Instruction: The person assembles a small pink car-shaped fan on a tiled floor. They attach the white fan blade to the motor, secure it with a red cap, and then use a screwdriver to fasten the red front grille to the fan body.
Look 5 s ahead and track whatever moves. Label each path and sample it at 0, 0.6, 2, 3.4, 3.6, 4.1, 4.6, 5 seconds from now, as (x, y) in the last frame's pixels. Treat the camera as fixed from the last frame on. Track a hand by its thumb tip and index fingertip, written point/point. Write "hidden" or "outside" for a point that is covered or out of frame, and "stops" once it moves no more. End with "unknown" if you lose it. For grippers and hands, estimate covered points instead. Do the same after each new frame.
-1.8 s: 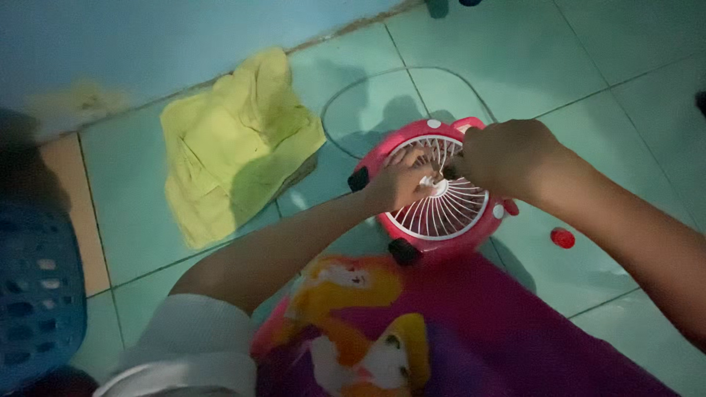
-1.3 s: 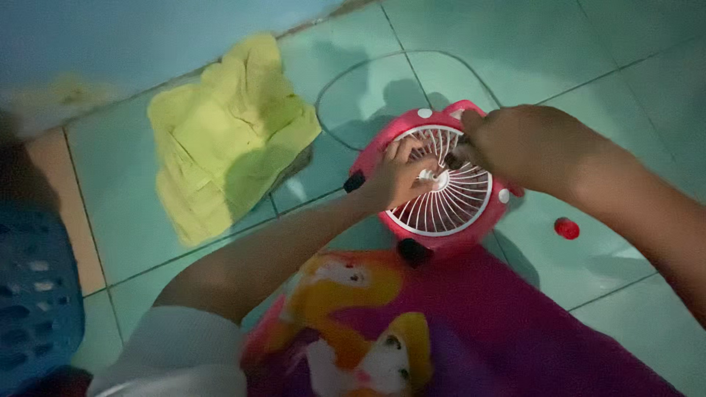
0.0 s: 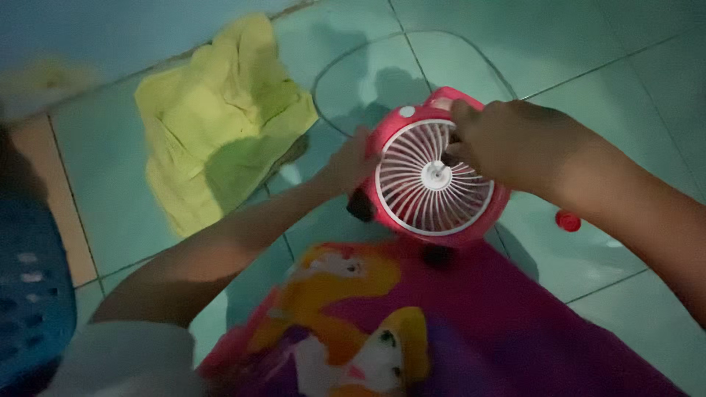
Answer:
black and yellow screwdriver: (455, 152) (450, 172) (440, 176) (454, 151) (450, 156) (446, 155) (448, 156) (443, 151)
left hand: (383, 155)/(383, 135) (373, 161)/(366, 163) (370, 165)/(367, 155) (381, 159)/(376, 156) (378, 167)/(367, 164) (382, 178)/(361, 139) (431, 195)/(428, 132) (431, 194)/(433, 127)
right hand: (450, 156)/(470, 131) (451, 180)/(480, 167) (461, 176)/(460, 171) (450, 127)/(479, 123) (469, 169)/(471, 122) (469, 156)/(465, 121) (463, 163)/(467, 125) (449, 159)/(473, 126)

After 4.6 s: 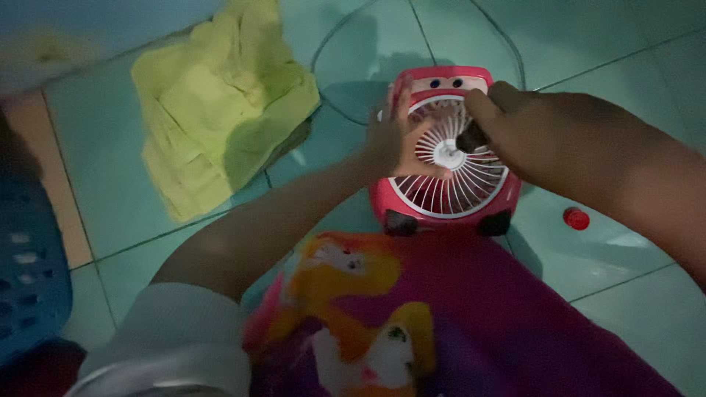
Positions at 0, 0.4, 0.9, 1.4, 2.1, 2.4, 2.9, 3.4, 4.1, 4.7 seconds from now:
black and yellow screwdriver: (471, 137) (466, 131) (468, 137) (470, 137) (468, 136) (481, 138) (476, 134) (478, 139) (462, 147) (486, 132)
left hand: (443, 180)/(443, 114) (444, 178)/(449, 109) (441, 176)/(444, 111) (441, 176)/(444, 112) (445, 175)/(444, 112) (446, 172)/(422, 113) (445, 180)/(444, 114) (445, 177)/(434, 112) (445, 180)/(440, 116) (450, 181)/(447, 129)
right hand: (487, 145)/(493, 105) (473, 139)/(498, 106) (470, 137)/(518, 125) (467, 138)/(525, 140) (459, 135)/(511, 137) (486, 130)/(515, 133) (477, 133)/(493, 92) (489, 163)/(505, 101) (479, 145)/(503, 151) (492, 137)/(477, 95)

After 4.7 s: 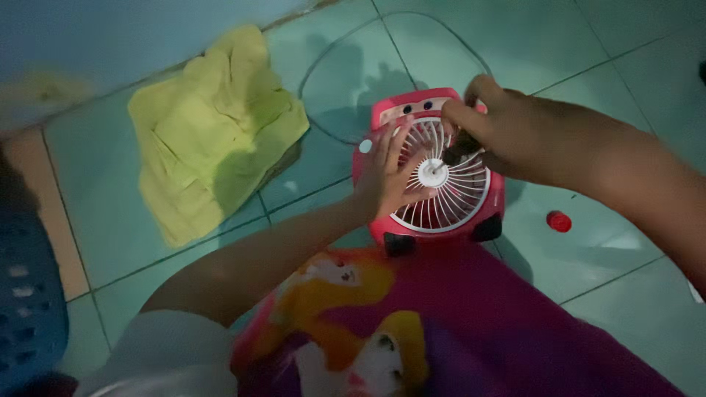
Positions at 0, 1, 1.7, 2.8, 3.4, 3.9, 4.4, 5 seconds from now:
black and yellow screwdriver: (461, 149) (456, 142) (451, 151) (456, 140) (506, 130) (490, 131) (465, 150) (472, 140)
right hand: (467, 153)/(451, 116) (475, 144)/(484, 121) (463, 148)/(471, 129) (471, 160)/(467, 158) (476, 157)/(473, 153) (465, 169)/(443, 135) (477, 149)/(481, 129) (458, 135)/(473, 124)

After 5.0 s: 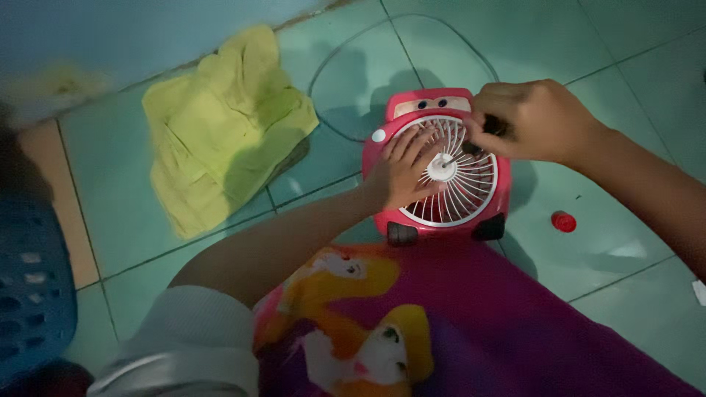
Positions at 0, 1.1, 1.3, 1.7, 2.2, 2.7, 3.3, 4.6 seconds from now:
black and yellow screwdriver: (483, 135) (477, 135) (481, 129) (485, 127) (469, 130) (460, 128) (463, 128) (465, 135)
left hand: (443, 188)/(443, 141) (440, 185)/(442, 143) (410, 151)/(406, 138) (324, 132)/(303, 149) (350, 155)/(345, 159) (369, 158)/(351, 166) (353, 160)/(351, 148) (385, 146)/(388, 128)
right hand: (470, 130)/(484, 120) (477, 120)/(487, 108) (478, 146)/(483, 98) (488, 145)/(483, 109) (457, 125)/(480, 104) (472, 145)/(473, 110) (448, 135)/(473, 106) (471, 120)/(501, 113)

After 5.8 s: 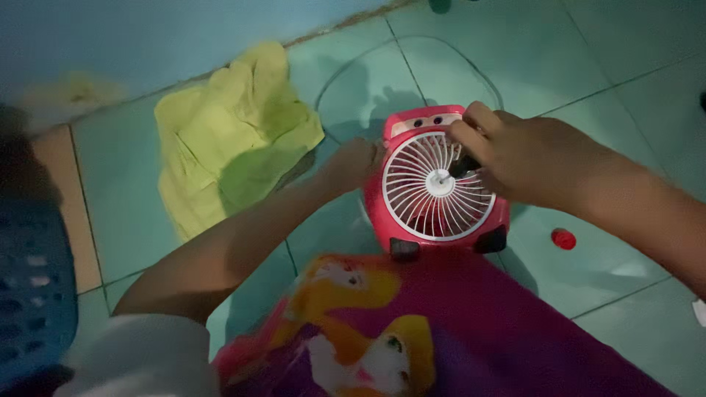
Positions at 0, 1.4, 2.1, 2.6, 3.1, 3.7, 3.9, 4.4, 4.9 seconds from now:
black and yellow screwdriver: (464, 164) (565, 159) (478, 193) stops
round red cap: (564, 239) (564, 239) (564, 239) (566, 235) (467, 176) (423, 181) (423, 186) (429, 181) (429, 179)
left hand: (382, 157)/(373, 156) (397, 160)/(396, 138) (399, 162)/(387, 147) (402, 154)/(382, 148) (414, 194)/(414, 153) (427, 216)/(429, 154) (424, 217)/(428, 156) (425, 211)/(430, 158) (426, 208)/(432, 159)
right hand: (463, 172)/(453, 130) (546, 210)/(556, 210) (544, 252)/(563, 221) (560, 255)/(567, 230) (473, 204)/(467, 171) (441, 206)/(428, 179) (446, 206)/(428, 183) (446, 202)/(435, 178) (442, 198)/(440, 177)

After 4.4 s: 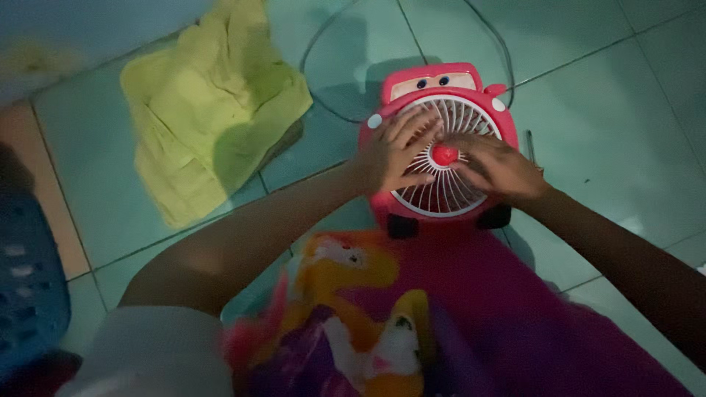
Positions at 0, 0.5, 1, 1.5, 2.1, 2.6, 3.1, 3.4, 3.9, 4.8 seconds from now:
right hand: (455, 173)/(444, 146) (451, 168)/(449, 145) (449, 172)/(448, 144) (457, 186)/(455, 149) (457, 195)/(451, 156) (455, 199)/(448, 160) (467, 222)/(450, 182) (456, 201)/(458, 156) (469, 201)/(461, 163) (464, 174)/(455, 137)

